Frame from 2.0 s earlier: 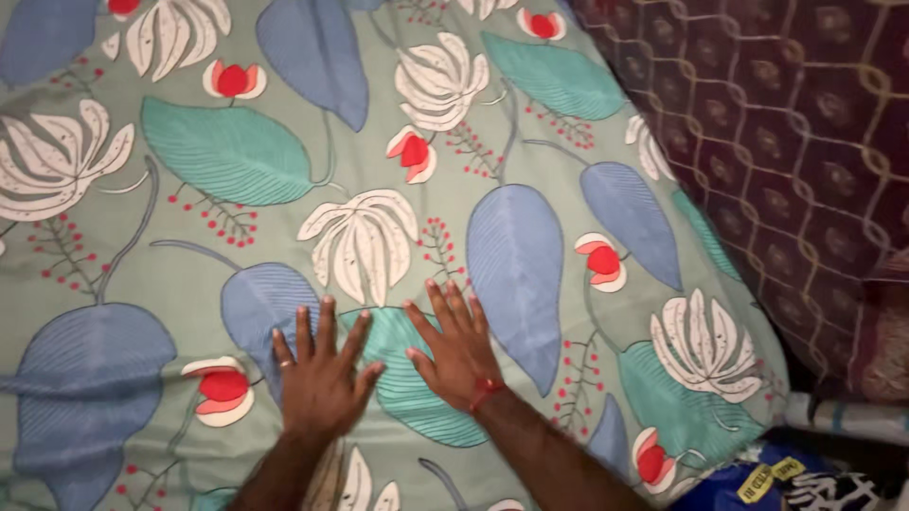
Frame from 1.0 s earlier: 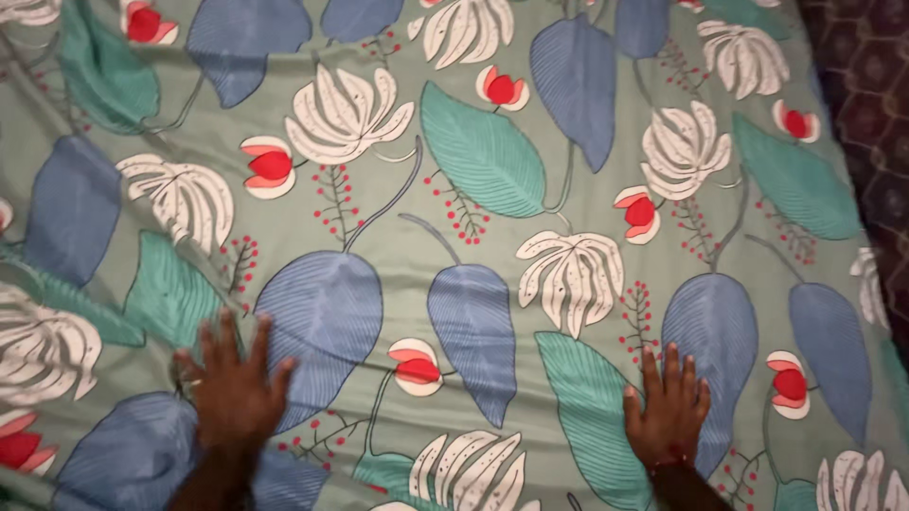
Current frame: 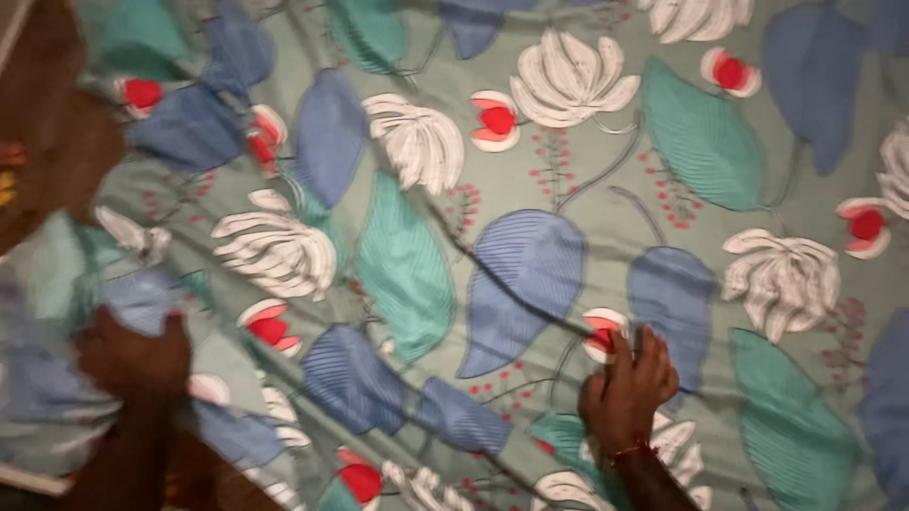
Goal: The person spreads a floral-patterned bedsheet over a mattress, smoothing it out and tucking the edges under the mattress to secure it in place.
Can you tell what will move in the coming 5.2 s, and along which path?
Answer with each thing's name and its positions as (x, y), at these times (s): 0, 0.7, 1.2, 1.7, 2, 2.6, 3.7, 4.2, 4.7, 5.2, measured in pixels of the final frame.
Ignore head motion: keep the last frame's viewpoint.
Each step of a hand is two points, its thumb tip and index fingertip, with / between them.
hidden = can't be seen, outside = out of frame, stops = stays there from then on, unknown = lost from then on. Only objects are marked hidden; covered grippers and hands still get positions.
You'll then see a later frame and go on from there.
green floral bedsheet: (525, 234) (401, 222) (271, 191) (240, 139) (253, 152) (225, 193) (239, 93) (254, 72) (277, 50) outside
left hand: (185, 313)/(168, 305) outside outside outside outside (9, 206)/(25, 171) (55, 37)/outside outside outside outside
right hand: (600, 375)/(619, 329) (192, 508)/(179, 505) (104, 300)/(105, 252) (131, 302)/(133, 247) (131, 304)/(131, 249) (142, 310)/(137, 252) (71, 231)/(101, 200) (81, 229)/(117, 199) (53, 217)/(96, 192) outside

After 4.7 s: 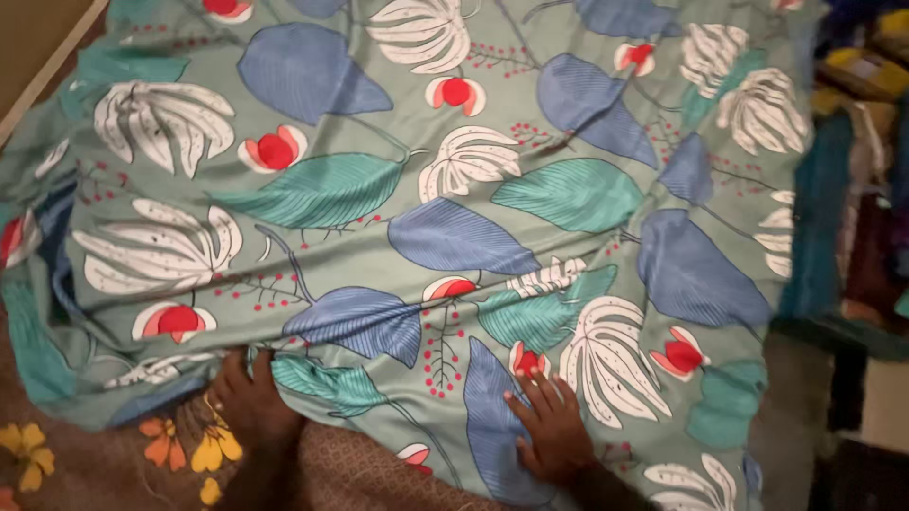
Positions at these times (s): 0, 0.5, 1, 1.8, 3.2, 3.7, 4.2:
green floral bedsheet: (440, 206) (429, 212) (436, 214) (438, 220) outside outside outside
left hand: (300, 373)/(266, 350) (291, 430)/(304, 377) (227, 434)/(245, 411) (202, 392)/(221, 361) outside (6, 322)/(1, 278) outside
right hand: (520, 445)/(510, 395) (376, 479)/(394, 413) (506, 417)/(507, 392) outside/(323, 463) outside (71, 371)/(39, 319) (557, 438)/(537, 388)

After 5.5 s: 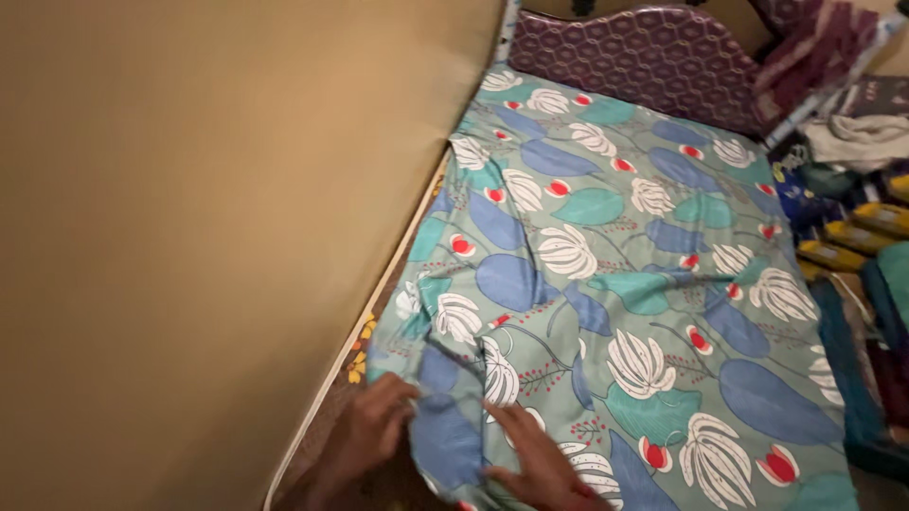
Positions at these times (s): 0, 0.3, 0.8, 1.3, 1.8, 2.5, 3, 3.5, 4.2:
green floral bedsheet: (604, 277) (594, 281) (594, 285) (575, 273) (570, 263) (579, 247) (571, 242) (588, 264) (600, 305)
left hand: (405, 413)/(412, 397) (383, 437)/(388, 402) (353, 367)/(348, 355) (308, 408)/(307, 383) (381, 448)/(374, 422) (360, 454)/(359, 443) (368, 427)/(356, 416) (407, 452)/(406, 416) (563, 453)/(566, 409)
right hand: (491, 477)/(487, 404) (394, 434)/(391, 401) (417, 382)/(403, 362) (359, 329)/(361, 314) (358, 367)/(340, 340) (414, 399)/(406, 393) (390, 395)/(380, 390) (578, 421)/(579, 419) (790, 502)/(791, 493)

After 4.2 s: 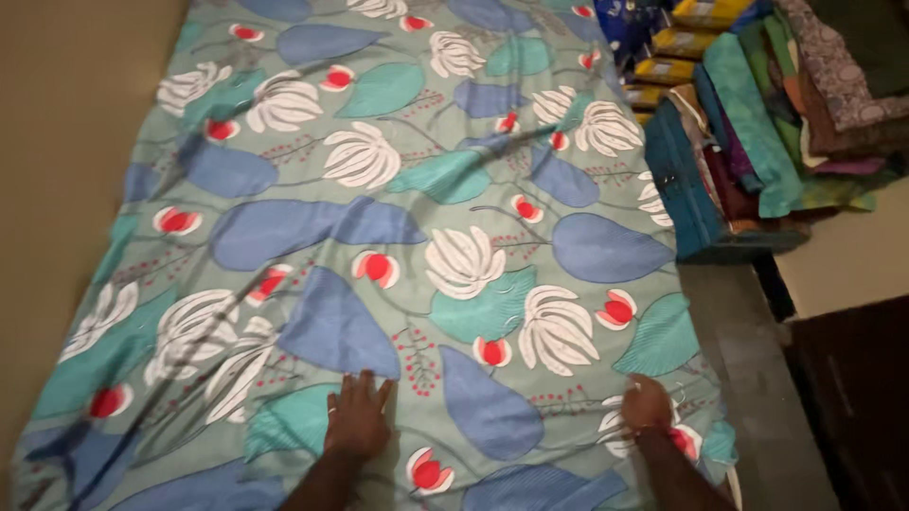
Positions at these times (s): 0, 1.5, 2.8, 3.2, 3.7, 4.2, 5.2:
green floral bedsheet: (405, 241) (425, 235) (330, 199) (330, 195) (333, 182) (339, 184) (341, 156)
left hand: (389, 432)/(387, 380) (444, 432)/(436, 382) (111, 496)/(108, 472) outside outside/(173, 504) outside (121, 331)/(131, 318)
right hand: (629, 380)/(631, 368) (729, 389)/(746, 381) (147, 408)/(138, 405) (113, 434)/(107, 421) (241, 482)/(232, 467) (252, 478)/(240, 470) (277, 273)/(282, 249)

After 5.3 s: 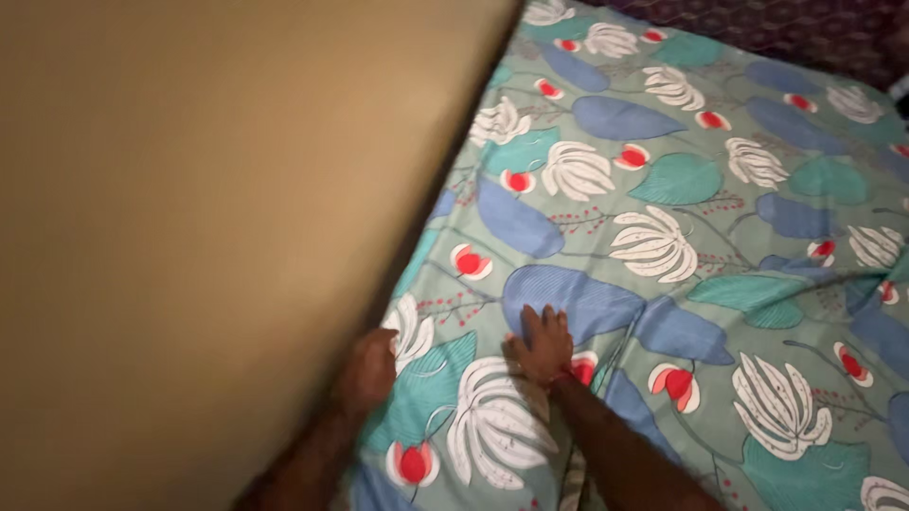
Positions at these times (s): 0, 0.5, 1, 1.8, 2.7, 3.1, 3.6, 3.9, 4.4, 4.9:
green floral bedsheet: (646, 277) (622, 257) (621, 266) (626, 254) (651, 189) (641, 188) (613, 199) (591, 225) (555, 273) (541, 269)
left hand: (384, 342)/(392, 333) (412, 229)/(414, 224) (411, 229)/(414, 220) (415, 210)/(412, 214) (463, 168)/(433, 146) (476, 169)/(471, 141) (436, 237)/(427, 203) (370, 287)/(360, 275) (333, 333)/(336, 336) (306, 404)/(308, 418)
right hand: (509, 336)/(528, 305) (494, 321)/(525, 291) (495, 322)/(525, 291) (492, 325)/(523, 295) (495, 322)/(527, 291) (495, 323)/(528, 291) (490, 325)/(521, 287) (491, 322)/(522, 289) (497, 314)/(508, 275) (348, 318)/(348, 305)

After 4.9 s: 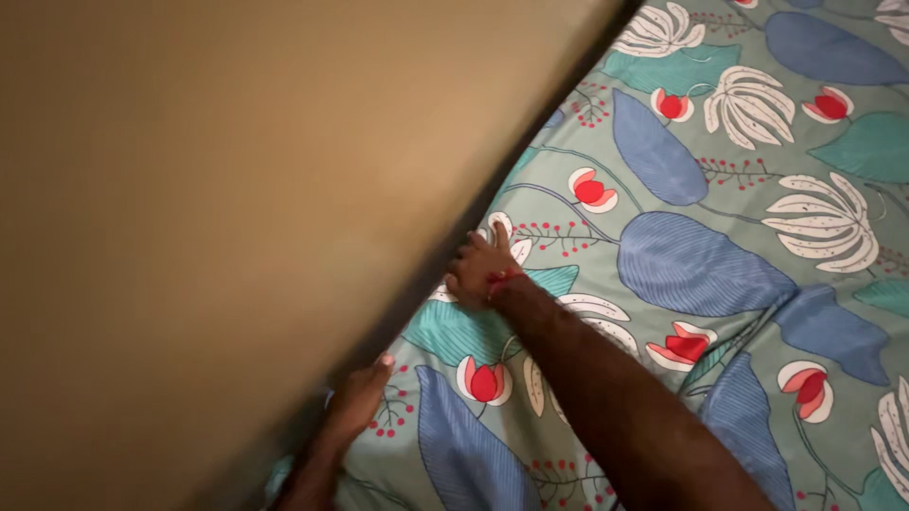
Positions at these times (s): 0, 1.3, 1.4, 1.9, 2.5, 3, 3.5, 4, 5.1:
green floral bedsheet: (696, 270) (661, 283) (658, 282) (643, 283) (649, 270) (682, 225) (662, 260) (673, 346) (661, 478)
left hand: (389, 359)/(387, 369) (392, 403)/(381, 377) (381, 408)/(363, 381) (376, 409)/(358, 386) (403, 387)/(387, 345) (434, 349)/(409, 307) (438, 340)/(416, 299) (421, 354)/(398, 313) (445, 432)/(448, 381)
right hand: (447, 279)/(448, 262) (363, 369)/(386, 355) (362, 370)/(388, 361) (365, 382)/(361, 366) (440, 341)/(421, 315) (521, 184)/(518, 162) (474, 259)/(482, 218) (490, 318)/(511, 280) outside

